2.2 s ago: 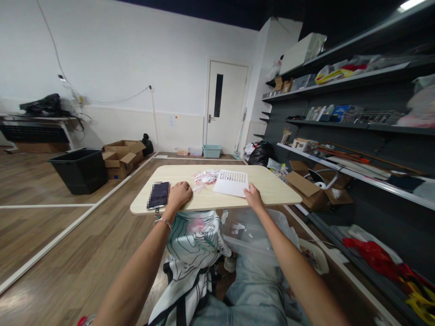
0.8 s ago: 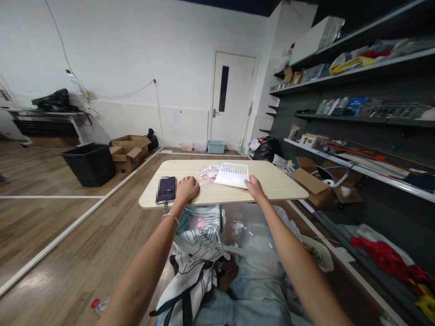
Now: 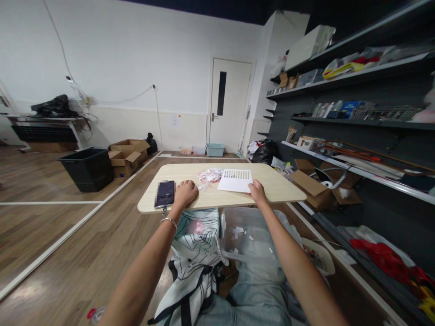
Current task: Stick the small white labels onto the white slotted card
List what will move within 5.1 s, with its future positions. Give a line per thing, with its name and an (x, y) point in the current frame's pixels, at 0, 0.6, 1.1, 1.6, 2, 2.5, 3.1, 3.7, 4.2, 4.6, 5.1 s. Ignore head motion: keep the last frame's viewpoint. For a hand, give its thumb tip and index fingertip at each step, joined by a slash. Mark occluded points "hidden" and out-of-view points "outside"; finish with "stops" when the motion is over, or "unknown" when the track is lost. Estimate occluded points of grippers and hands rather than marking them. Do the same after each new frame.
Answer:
white slotted card: (235, 180) (238, 181) (237, 181) (231, 184) (236, 181) (231, 184) (230, 184) (227, 186) (227, 190) stops
right hand: (249, 184)/(247, 184) (253, 183)/(251, 184) (250, 183)/(248, 183) (244, 185)/(244, 185) (247, 183)/(248, 183) (243, 185)/(243, 185) (242, 187)/(242, 186) (240, 191)/(239, 190) (238, 194)/(240, 195) stops

